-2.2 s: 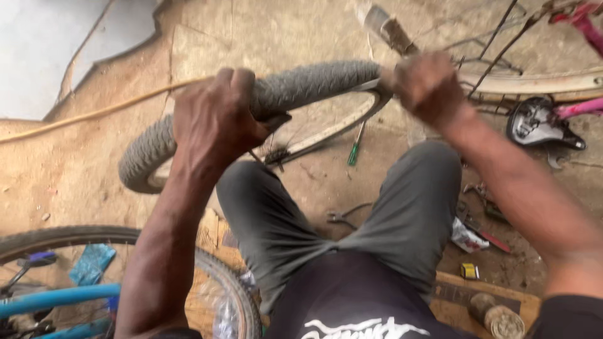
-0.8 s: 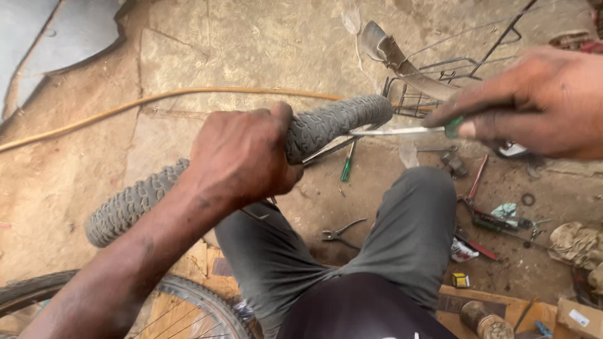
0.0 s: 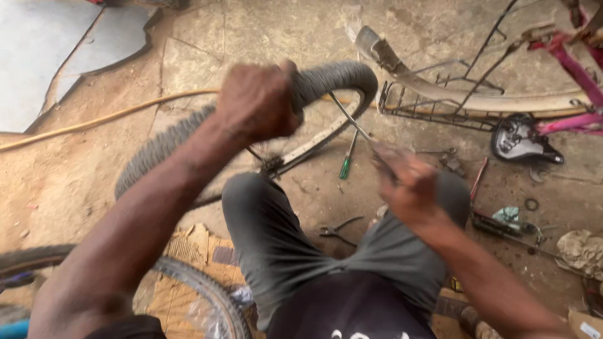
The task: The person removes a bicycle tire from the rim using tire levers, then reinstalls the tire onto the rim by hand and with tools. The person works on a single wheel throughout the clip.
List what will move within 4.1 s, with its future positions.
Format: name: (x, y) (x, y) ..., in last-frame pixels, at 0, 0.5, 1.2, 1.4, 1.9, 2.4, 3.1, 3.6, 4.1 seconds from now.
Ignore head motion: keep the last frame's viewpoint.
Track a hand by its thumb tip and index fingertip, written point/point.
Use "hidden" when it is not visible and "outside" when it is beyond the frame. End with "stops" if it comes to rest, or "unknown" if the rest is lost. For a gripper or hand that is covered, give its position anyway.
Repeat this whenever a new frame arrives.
bicycle wheel with gray knobby tire: (253, 139) (239, 136) (248, 135) (235, 136) (244, 133) (217, 136) (199, 119) (204, 141) (180, 153)
green-handled screwdriver: (366, 135) (294, 111) (356, 118) (382, 104) (324, 118) stops
metal tire lever: (254, 153) (220, 146) (247, 144) (215, 147) (219, 175) (338, 126) (306, 67) (274, 120) (307, 104)
left hand: (280, 99)/(277, 92) (262, 96)/(238, 70) (312, 82)/(276, 70) (266, 79)/(243, 67) (297, 75)/(263, 70) (218, 104)/(186, 95) (234, 110)/(206, 85) (227, 115)/(195, 78) (245, 107)/(212, 92)
right hand: (381, 162)/(377, 147) (290, 130)/(291, 124) (346, 131)/(346, 116) (377, 130)/(390, 111) (208, 160)/(197, 165) (343, 132)/(335, 124) (302, 69)/(301, 61) (270, 134)/(271, 133) (316, 108)/(313, 106)

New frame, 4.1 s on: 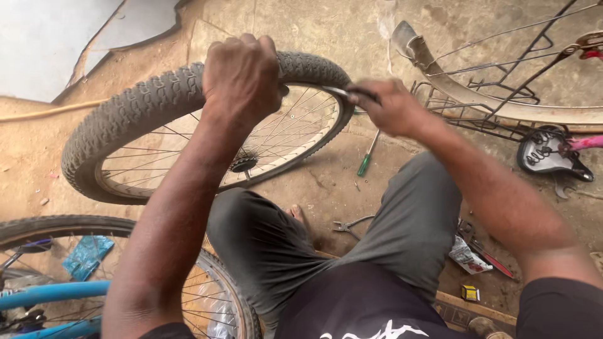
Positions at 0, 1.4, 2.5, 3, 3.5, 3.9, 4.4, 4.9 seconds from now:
bicycle wheel with gray knobby tire: (217, 130) (192, 135) (194, 140) (263, 118) (282, 109) (288, 104) (306, 84) (312, 96)
metal tire lever: (344, 93) (300, 107) (329, 147) (305, 155) (273, 79) (286, 76) (297, 74) (299, 149)
left hand: (285, 90)/(254, 71) (268, 118)/(231, 100) (63, 88)/(73, 124) (206, 107)/(171, 107) (248, 112)/(207, 99) (268, 105)/(230, 87) (272, 70)/(256, 67) (287, 61)/(265, 56)
right hand: (353, 97)/(349, 96) (306, 108)/(311, 111) (330, 154)/(328, 150) (308, 162)/(305, 152) (284, 79)/(290, 71) (304, 69)/(308, 60) (296, 80)/(289, 85) (297, 154)/(298, 143)

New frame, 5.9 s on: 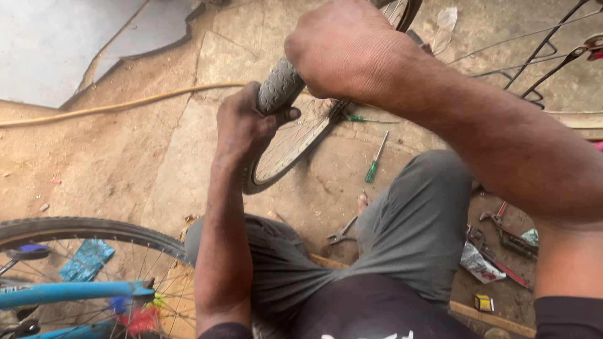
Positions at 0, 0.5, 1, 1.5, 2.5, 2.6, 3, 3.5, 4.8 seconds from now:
bicycle wheel with gray knobby tire: (320, 85) (320, 87) (312, 76) (304, 90) (337, 56) (345, 59) (328, 64) (315, 71) (310, 64)
metal tire lever: (296, 87) (291, 87) (271, 142) (256, 184) (254, 193) (257, 185) (316, 48) (299, 61) (308, 64)
left hand: (296, 111)/(271, 101) (279, 111)/(251, 94) (246, 40)/(232, 25) (267, 36)/(254, 41) (344, 18)/(312, 9) (353, 20)/(323, 4) (314, 20)/(279, 18) (280, 35)/(262, 59) (282, 45)/(255, 58)
right hand: (324, 71)/(324, 61) (294, 95)/(298, 94) (254, 102)/(251, 102) (255, 176)/(248, 180) (242, 244)/(231, 236) (244, 234)/(230, 223) (312, 31)/(302, 41) (298, 46)/(288, 53) (320, 8)/(308, 19)

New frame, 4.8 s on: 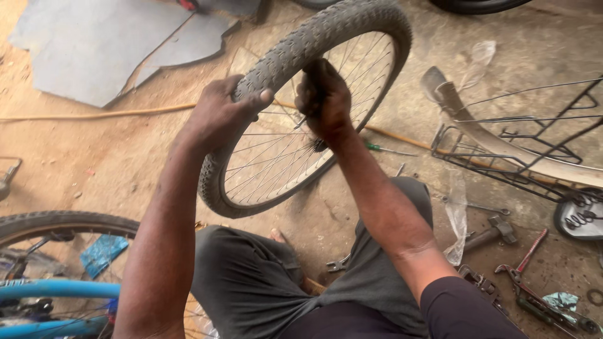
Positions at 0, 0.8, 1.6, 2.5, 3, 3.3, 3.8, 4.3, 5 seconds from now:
bicycle wheel with gray knobby tire: (305, 111) (307, 121) hidden (315, 123) (313, 132) (310, 133) (301, 134) (309, 129) (297, 145)
left hand: (275, 96)/(256, 99) (309, 98)/(292, 54) unknown
right hand: (322, 58)/(309, 67) (247, 154)/(237, 147) (255, 193)/(257, 191) (253, 127)/(245, 124) (246, 150)/(236, 144) (244, 166)/(237, 160) (243, 178)/(238, 176) (251, 167)/(247, 166) (302, 95)/(295, 100)

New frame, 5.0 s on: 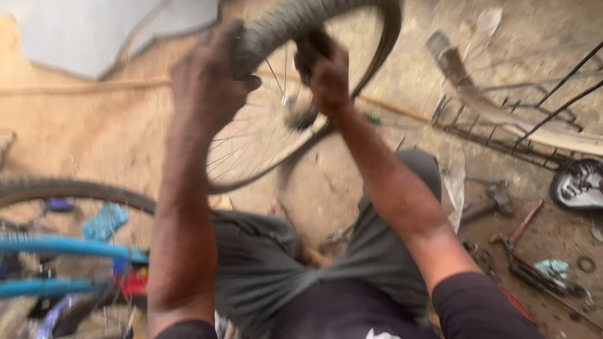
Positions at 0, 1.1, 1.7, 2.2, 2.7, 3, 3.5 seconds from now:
bicycle wheel with gray knobby tire: (297, 94) (302, 72) (304, 68) (311, 76) (312, 67) (325, 75) (308, 71)
metal tire lever: (306, 52) (300, 20) (296, 77) (295, 67) (294, 53) (290, 64) (276, 103)
left hand: (254, 82)/(235, 31) (269, 75)/(237, 58) (277, 56)/(243, 37) (307, 73)/(274, 55) (284, 67)/(251, 49) (293, 61)/(252, 51) (302, 4)/outside
right hand: (302, 42)/(295, 49) (315, 17)/(322, 9) (298, 79)/(295, 78) (338, 36)/(337, 32) (304, 54)/(303, 55) (284, 64)/(277, 55) (272, 97)/(266, 107)

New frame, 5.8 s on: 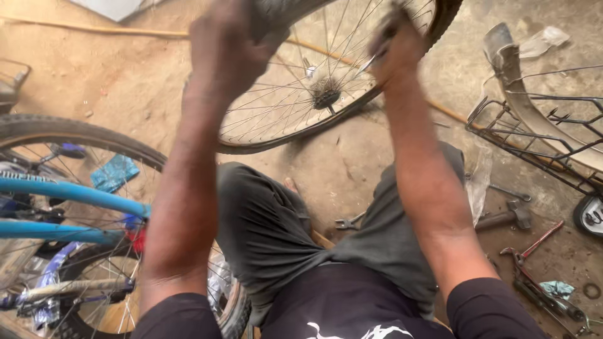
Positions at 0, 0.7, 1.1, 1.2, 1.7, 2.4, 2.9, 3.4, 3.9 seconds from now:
bicycle wheel with gray knobby tire: (320, 66) (337, 57) (334, 53) (338, 55) (341, 54) (340, 56) (343, 53) (352, 38) (346, 53)
metal tire lever: (374, 57) (382, 4) (374, 3) (372, 3) (363, 1) (338, 41) (324, 67) (314, 87) (306, 102)
left hand: (275, 30)/(254, 10) (339, 37)/(311, 12) (328, 33)/(301, 9) (328, 38)/(301, 15) (321, 15)/outside (285, 38)/(253, 14) (301, 47)/(269, 34) (299, 31)/(284, 6) (277, 75)/(240, 59)
right hand: (329, 4)/outside (399, 10)/(397, 1) (391, 6)/(388, 10) (383, 5)/(381, 4) (373, 6)/(372, 7) (343, 47)/(344, 50) (338, 23)/outside (323, 49)/(315, 53) (313, 113)/(315, 106)

